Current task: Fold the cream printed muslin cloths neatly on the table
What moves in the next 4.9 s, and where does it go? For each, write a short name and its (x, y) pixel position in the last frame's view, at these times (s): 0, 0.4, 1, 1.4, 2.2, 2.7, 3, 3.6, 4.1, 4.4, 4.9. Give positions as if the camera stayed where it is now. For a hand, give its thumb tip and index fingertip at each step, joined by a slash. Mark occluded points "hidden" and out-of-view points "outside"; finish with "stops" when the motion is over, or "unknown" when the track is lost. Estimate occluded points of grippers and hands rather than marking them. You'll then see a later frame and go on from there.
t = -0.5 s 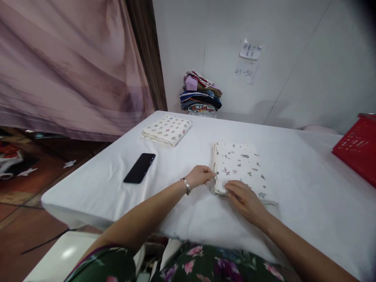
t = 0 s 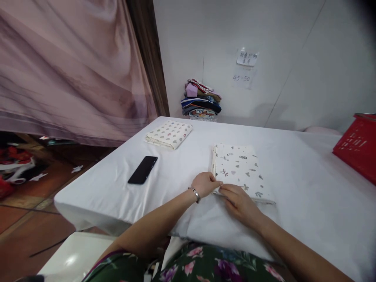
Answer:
left hand: (221, 183)/(215, 185) (218, 184)/(214, 185) (218, 180)/(213, 182) (214, 171)/(213, 174) (214, 164)/(213, 166) (220, 155)/(216, 158) (214, 154)/(213, 157) (216, 151)/(214, 155) (215, 147)/(214, 152) (227, 150)/(222, 143) (228, 164)/(224, 155)
right hand: (227, 199)/(218, 193) (227, 201)/(218, 193) (228, 200)/(218, 194) (228, 201)/(219, 193) (254, 184)/(251, 179) (254, 185)/(252, 179) (254, 184)/(252, 179) (254, 184)/(251, 179) (254, 184)/(251, 179) (254, 184)/(251, 179) (259, 181)/(256, 176)

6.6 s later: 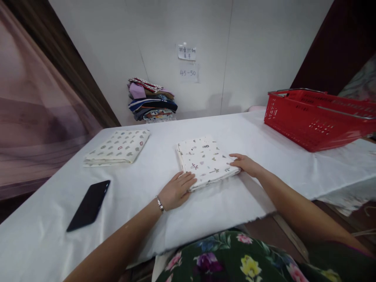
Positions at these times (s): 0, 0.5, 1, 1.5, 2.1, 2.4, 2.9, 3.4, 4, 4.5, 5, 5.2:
cream cloth with windmill print: (205, 161) (218, 160) (219, 162) (218, 163) (202, 148) (199, 148) (198, 146) stops
left hand: (188, 191)/(198, 181) (221, 196)/(226, 183) (193, 152)/(190, 147) (189, 151)/(186, 153) (172, 152)/(171, 156) (172, 152)/(168, 152) (172, 150)/(168, 148) (185, 154)/(187, 155) (185, 153)/(186, 155) (186, 157)/(187, 157) (184, 156)/(185, 157) (183, 159)/(184, 156)
right hand: (230, 164)/(228, 157) (242, 152)/(241, 148) (239, 153)/(240, 152) (238, 154)/(238, 152) (216, 133)/(216, 129) (212, 136)/(212, 133) (212, 158)/(207, 153) (204, 155)/(202, 158) (207, 154)/(205, 157) (205, 157)/(204, 159) stops

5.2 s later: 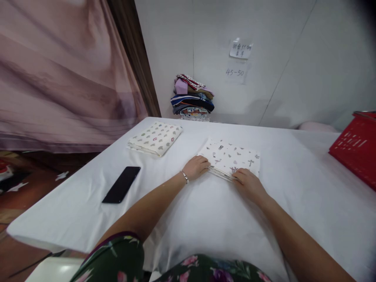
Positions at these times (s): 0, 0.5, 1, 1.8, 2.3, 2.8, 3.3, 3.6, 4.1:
left hand: (209, 169)/(210, 166) (200, 166)/(202, 164) (195, 162)/(199, 161) (210, 164)/(209, 157) (218, 165)/(218, 158) (250, 183)/(248, 181) (251, 182)/(249, 182) (251, 187)/(251, 182) (249, 181)/(247, 180)
right hand: (235, 179)/(232, 179) (238, 181)/(231, 179) (238, 181)/(230, 180) (254, 180)/(248, 174) (257, 184)/(258, 182) (255, 183)/(256, 187) stops

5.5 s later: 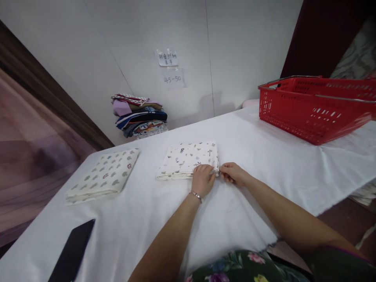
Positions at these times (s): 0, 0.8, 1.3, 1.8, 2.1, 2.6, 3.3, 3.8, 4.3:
left hand: (214, 174)/(215, 170) (216, 176)/(216, 170) (212, 172)/(212, 170) (213, 174)/(215, 171) (213, 174)/(214, 170) (212, 172)/(212, 169) (212, 174)/(214, 170) (206, 169)/(210, 165) (208, 171)/(212, 167)

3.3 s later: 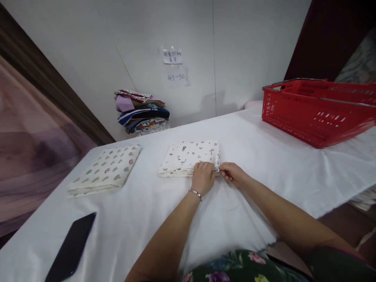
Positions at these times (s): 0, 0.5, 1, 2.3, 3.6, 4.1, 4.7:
left hand: (213, 173)/(215, 169) (208, 168)/(211, 164) (210, 170)/(213, 166) (214, 170)/(214, 163) (212, 170)/(214, 165) (214, 170)/(213, 163) (211, 168)/(212, 161)

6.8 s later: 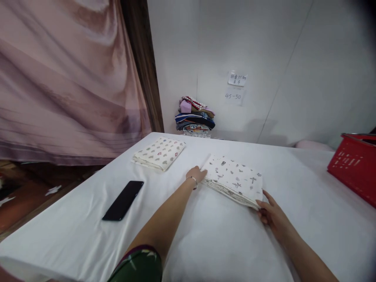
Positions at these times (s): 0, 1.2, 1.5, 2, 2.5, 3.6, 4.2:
cream cloth with windmill print: (233, 179) (232, 198) (230, 195) (229, 194) stops
left hand: (207, 170)/(200, 170) (211, 191)/(207, 178) (211, 189)/(207, 178) (216, 184)/(211, 172) (218, 178)/(212, 168) (200, 192)/(193, 180) (201, 190)/(193, 184)
right hand: (256, 199)/(262, 190) (267, 229)/(272, 212) (268, 229)/(272, 212) (241, 200)/(246, 186) (240, 191)/(245, 178) (247, 233)/(244, 212) (252, 224)/(248, 201)

